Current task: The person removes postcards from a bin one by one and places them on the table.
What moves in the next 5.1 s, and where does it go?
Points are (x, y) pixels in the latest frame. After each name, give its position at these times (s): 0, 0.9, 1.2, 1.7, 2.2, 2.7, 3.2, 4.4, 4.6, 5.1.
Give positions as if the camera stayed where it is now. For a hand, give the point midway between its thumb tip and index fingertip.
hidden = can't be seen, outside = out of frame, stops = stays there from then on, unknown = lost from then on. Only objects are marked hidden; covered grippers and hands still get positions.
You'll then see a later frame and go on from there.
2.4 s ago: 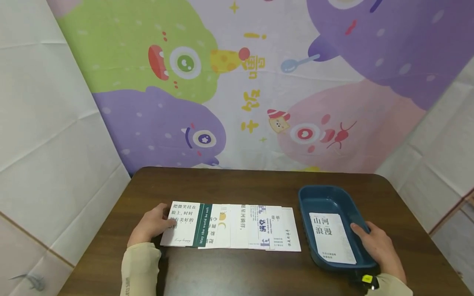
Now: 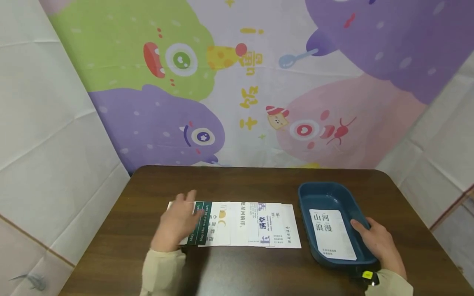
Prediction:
white postcard with large black characters 山河浪漫: (332, 234) (340, 236) (341, 240) (340, 238) (339, 235) (338, 212) (272, 191) (174, 221) stops

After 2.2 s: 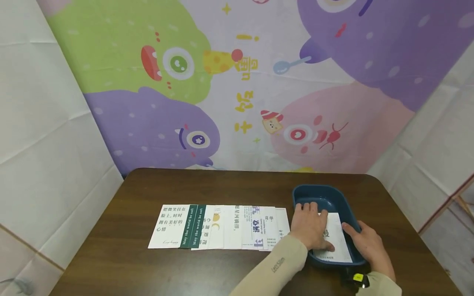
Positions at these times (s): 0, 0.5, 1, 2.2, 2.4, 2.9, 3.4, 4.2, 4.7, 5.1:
white postcard with large black characters 山河浪漫: (332, 238) (331, 215) (266, 194) (167, 224) (167, 225) (169, 225) (167, 225) (164, 226) (161, 227) (160, 226)
left hand: (323, 224) (310, 190) (251, 177) (159, 213) (158, 215) (161, 216) (158, 217) (155, 217) (151, 218) (164, 209)

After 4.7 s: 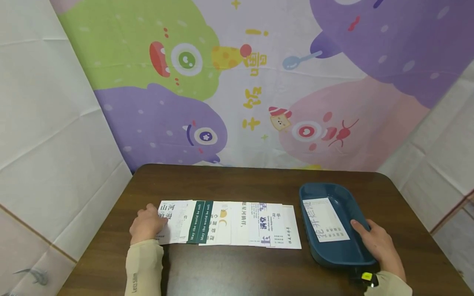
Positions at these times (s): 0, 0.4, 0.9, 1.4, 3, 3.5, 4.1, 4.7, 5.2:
white postcard with pale purple characters: (326, 220) (326, 220) (326, 220) (326, 220) (326, 220) (333, 223) (335, 232) (338, 240) (335, 208)
left hand: (160, 213) (172, 205) (188, 206) (189, 206) unknown

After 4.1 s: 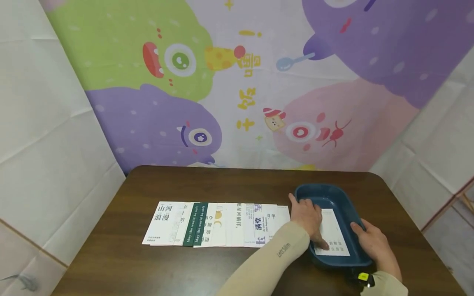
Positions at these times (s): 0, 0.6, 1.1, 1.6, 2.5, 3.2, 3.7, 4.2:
white postcard with pale purple characters: (329, 232) (332, 239) (329, 208) (279, 196) (154, 205) (159, 216) (159, 220) hidden
left hand: (315, 223) (318, 225) (317, 196) (257, 180) (156, 192) (161, 204) (162, 209) unknown

